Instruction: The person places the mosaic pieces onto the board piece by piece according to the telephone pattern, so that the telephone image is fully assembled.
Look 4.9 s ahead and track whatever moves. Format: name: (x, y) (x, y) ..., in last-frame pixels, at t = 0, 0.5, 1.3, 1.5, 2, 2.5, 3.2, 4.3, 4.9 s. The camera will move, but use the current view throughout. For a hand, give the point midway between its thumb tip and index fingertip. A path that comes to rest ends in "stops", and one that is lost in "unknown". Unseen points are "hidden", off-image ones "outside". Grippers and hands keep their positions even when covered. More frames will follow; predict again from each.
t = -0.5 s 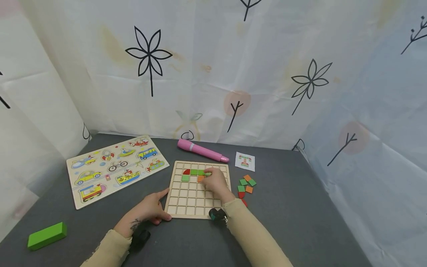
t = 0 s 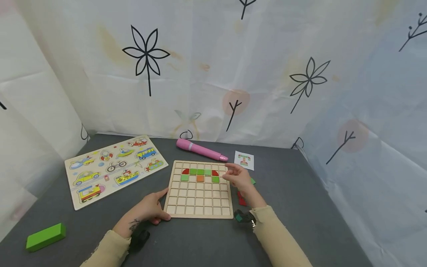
orange square tile: (248, 188) (248, 188) (249, 188) (249, 183) (227, 171) (203, 182) (200, 185) stops
right hand: (223, 171) (248, 185) (249, 191) (249, 187) (226, 173) (201, 182) (198, 185) (245, 163) (249, 179)

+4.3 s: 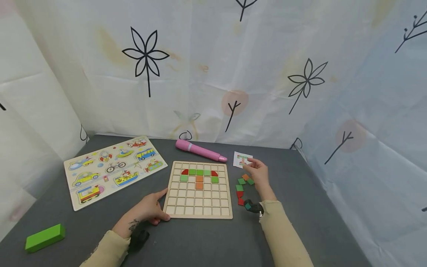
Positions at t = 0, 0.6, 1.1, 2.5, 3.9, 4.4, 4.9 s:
orange square tile: (246, 177) (246, 178) (244, 176) (201, 191) stops
right hand: (244, 163) (248, 179) (246, 179) (198, 192) (228, 188) (239, 201) (239, 203)

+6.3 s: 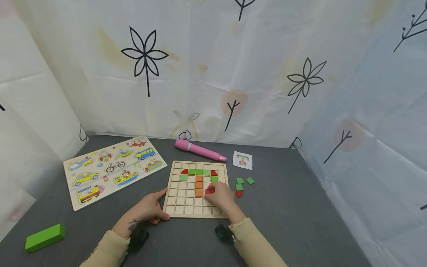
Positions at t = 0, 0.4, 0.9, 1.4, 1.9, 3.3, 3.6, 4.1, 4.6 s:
red quarter-circle tile: (239, 194) (239, 194) (239, 194) (238, 194) hidden (188, 187) (189, 191) stops
right hand: (205, 195) (203, 194) (216, 187) (238, 191) (236, 196) (188, 187) (188, 191) (188, 193) (193, 180)

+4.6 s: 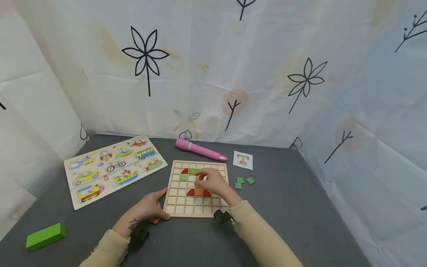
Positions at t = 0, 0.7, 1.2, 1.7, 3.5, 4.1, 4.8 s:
green square tile: (250, 180) (250, 180) (250, 180) (247, 175) (207, 201) stops
right hand: (194, 180) (253, 172) (250, 185) (246, 179) (225, 183) (245, 182) (243, 182)

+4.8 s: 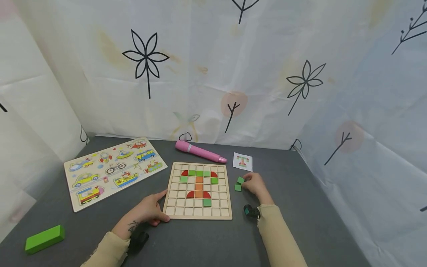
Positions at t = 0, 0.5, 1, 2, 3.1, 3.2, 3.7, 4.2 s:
green square tile: (241, 180) (232, 172) (207, 186) (198, 202) stops
green square tile: (238, 188) (238, 188) (238, 188) (238, 188) (237, 187) (237, 187) (234, 180) (207, 184)
right hand: (243, 183) (233, 176) (208, 188) (200, 198) (239, 189) (239, 189) (232, 185) (206, 185)

